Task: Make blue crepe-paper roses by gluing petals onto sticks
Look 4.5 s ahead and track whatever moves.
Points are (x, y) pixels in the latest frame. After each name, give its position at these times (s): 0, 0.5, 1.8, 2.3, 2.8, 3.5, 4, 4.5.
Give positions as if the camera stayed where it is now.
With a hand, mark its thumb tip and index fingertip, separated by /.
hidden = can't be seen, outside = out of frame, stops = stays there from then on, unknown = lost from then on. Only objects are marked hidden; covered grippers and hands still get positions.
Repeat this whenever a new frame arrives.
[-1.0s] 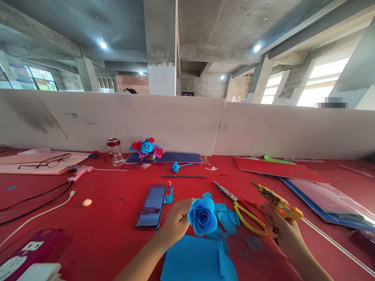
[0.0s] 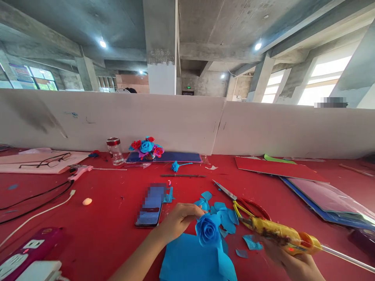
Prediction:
blue crepe-paper rose on a stick: (209, 229) (200, 193) (202, 187) stops
yellow hot glue gun: (282, 235) (265, 226) (243, 212) (242, 215) (244, 216) (245, 214) (244, 213) (242, 213)
left hand: (203, 214)/(210, 225) (205, 214)/(204, 224) (202, 217)/(199, 210) (202, 216)/(200, 209) (202, 215)/(200, 209) (200, 211)/(196, 209) stops
right hand: (264, 236)/(263, 245) (245, 229)/(243, 225) (231, 212)/(231, 216) (231, 215)/(233, 221) (232, 218)/(236, 224) stops

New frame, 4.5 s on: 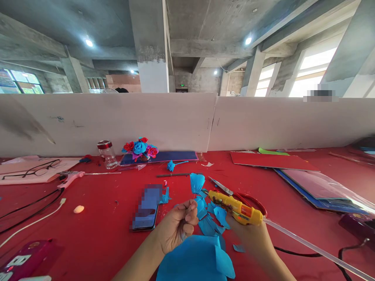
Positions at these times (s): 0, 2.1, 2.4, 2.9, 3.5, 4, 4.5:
blue crepe-paper rose on a stick: (197, 183) (193, 182) (192, 182) (194, 183) (196, 184) (201, 190) (205, 196)
yellow hot glue gun: (238, 208) (282, 205) stops
blue crepe-paper petal: hidden (221, 213) (221, 213) (220, 208) (221, 210) (226, 210) (211, 200)
left hand: (194, 209)/(191, 208) (188, 195)/(189, 202) (183, 195)/(186, 203) (181, 196)/(186, 200) (182, 198)/(187, 199) (179, 205)/(188, 199) (182, 212)/(194, 201)
right hand: (229, 213)/(232, 219) (243, 231)/(231, 220) (237, 232)/(220, 214) (230, 230)/(217, 224) (229, 213)/(224, 217) (230, 207)/(231, 211) (215, 193)/(207, 193)

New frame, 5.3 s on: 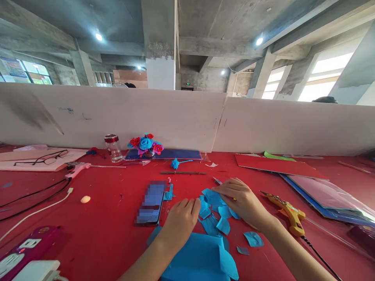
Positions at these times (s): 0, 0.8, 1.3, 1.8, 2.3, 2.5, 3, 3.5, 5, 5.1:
right hand: (220, 193)/(212, 191) (221, 202)/(212, 201) (220, 202)/(212, 200) (219, 199)/(225, 193) (220, 198)/(226, 194) (222, 195)/(226, 194) (225, 194)/(218, 198) (224, 194)/(216, 200) (214, 202)/(210, 197) (214, 202)/(210, 197)

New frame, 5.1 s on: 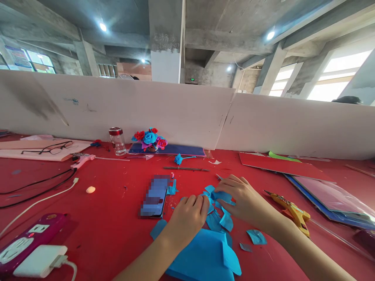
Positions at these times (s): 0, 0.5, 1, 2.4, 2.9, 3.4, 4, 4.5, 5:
blue crepe-paper rose on a stick: (221, 197) (221, 198) (223, 197) (232, 214) (233, 214) (232, 214) (223, 201) (204, 198) (212, 215)
left hand: (198, 207)/(206, 197) (200, 210)/(207, 199) (195, 205)/(206, 197) (207, 206)/(214, 212) (208, 207)/(215, 211) (208, 207)/(215, 212) (204, 198)/(212, 206) (199, 194)/(205, 202) (205, 203)/(208, 213)
right hand: (219, 199)/(215, 194) (220, 199)/(216, 194) (238, 184)/(234, 183) (243, 202)/(230, 203) (244, 201)/(230, 202) (245, 205)/(231, 207) (240, 189)/(231, 187) (206, 200)/(204, 203) (206, 207)/(201, 211)

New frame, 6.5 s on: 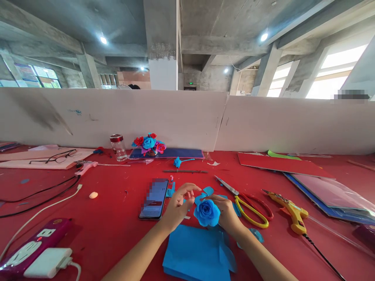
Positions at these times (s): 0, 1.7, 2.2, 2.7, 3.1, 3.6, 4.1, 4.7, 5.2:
blue crepe-paper rose on a stick: (207, 212) (210, 185) (201, 180) (202, 181) (205, 183) (209, 186) stops
yellow hot glue gun: (292, 210) (292, 210) (292, 210) (283, 198) (266, 208) (253, 209) (250, 208) (248, 208) (255, 208)
left hand: (196, 196)/(203, 191) (207, 200)/(204, 208) (197, 193)/(195, 199) (196, 193)/(195, 200) (202, 198)/(200, 203) stops
right hand: (208, 202)/(198, 205) (195, 213)/(190, 218) (291, 213)/(306, 225) (283, 206)/(279, 211) (248, 212)/(251, 214) (243, 217)/(247, 222) (239, 217)/(248, 223) (240, 217)/(241, 216) (244, 214)/(246, 218)

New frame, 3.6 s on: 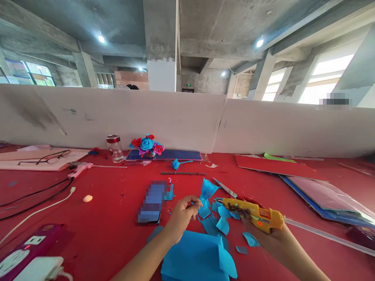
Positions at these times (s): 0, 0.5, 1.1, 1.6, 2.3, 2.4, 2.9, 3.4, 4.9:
right hand: (243, 220)/(246, 225) (238, 220)/(247, 227) (239, 220)/(241, 220) (243, 218)/(245, 221) (239, 216)/(242, 220) (239, 216)/(239, 216) (239, 217)/(238, 219) (244, 218)/(247, 224) (244, 220)/(245, 223)

